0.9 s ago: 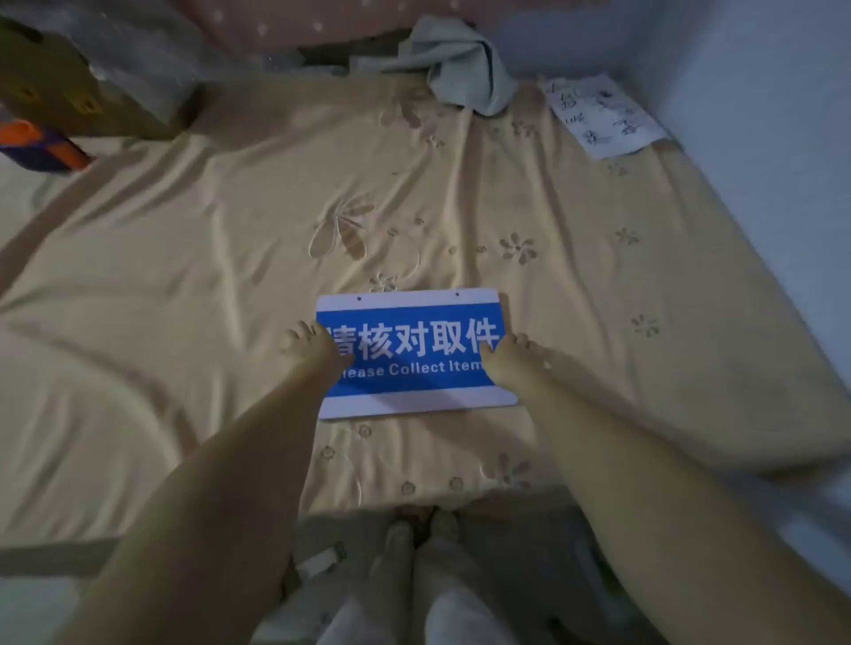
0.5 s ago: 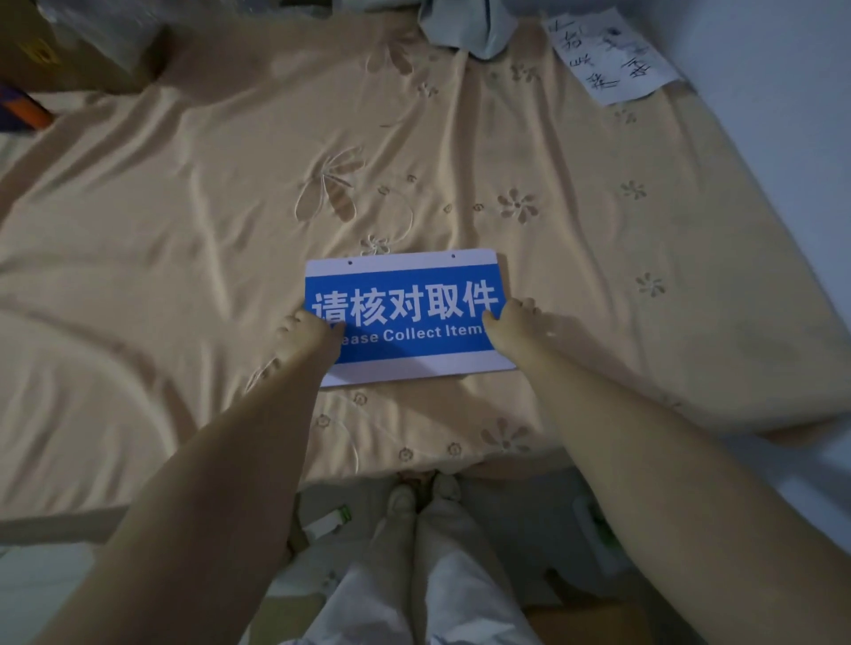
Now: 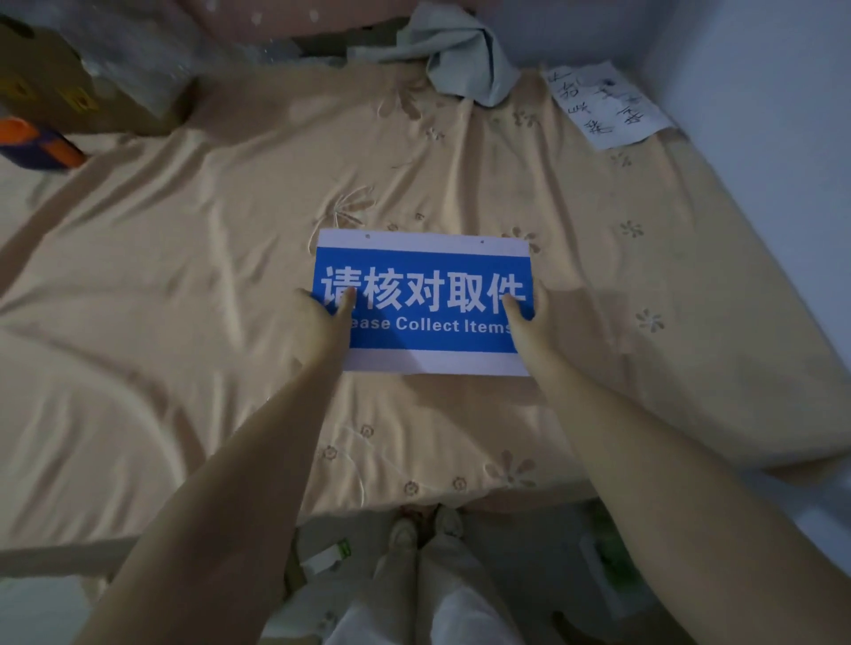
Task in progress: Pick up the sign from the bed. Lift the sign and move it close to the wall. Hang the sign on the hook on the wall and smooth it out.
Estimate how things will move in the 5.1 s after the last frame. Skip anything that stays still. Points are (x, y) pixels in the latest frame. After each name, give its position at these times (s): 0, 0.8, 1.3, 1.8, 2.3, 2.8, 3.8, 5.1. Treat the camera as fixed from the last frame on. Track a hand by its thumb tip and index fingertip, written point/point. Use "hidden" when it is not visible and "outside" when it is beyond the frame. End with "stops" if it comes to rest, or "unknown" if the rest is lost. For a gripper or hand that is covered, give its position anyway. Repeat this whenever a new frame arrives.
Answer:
blue and white sign: (423, 301) (590, 75) outside outside hidden hidden hidden hidden
left hand: (347, 289)/(322, 301) (478, 29)/outside outside outside unknown
right hand: (508, 297)/(518, 286) (740, 86)/(790, 54) outside unknown

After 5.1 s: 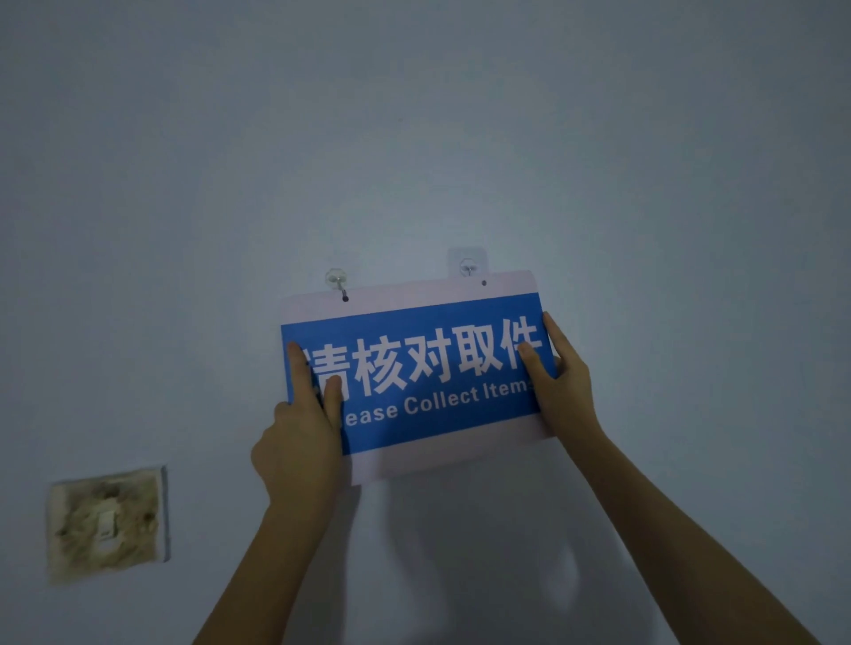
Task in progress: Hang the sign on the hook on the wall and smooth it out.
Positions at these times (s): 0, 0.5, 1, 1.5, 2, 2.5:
left hand: (328, 379)/(286, 340) (316, 380)/(275, 337) (318, 399)/(289, 361) (399, 425)/(387, 372) (359, 481)/(336, 427) (417, 458)/(376, 417)
right hand: (526, 344)/(547, 313) (512, 352)/(532, 322) (507, 384)/(540, 348) (453, 415)/(457, 372) (486, 442)/(487, 405) (454, 446)/(464, 404)

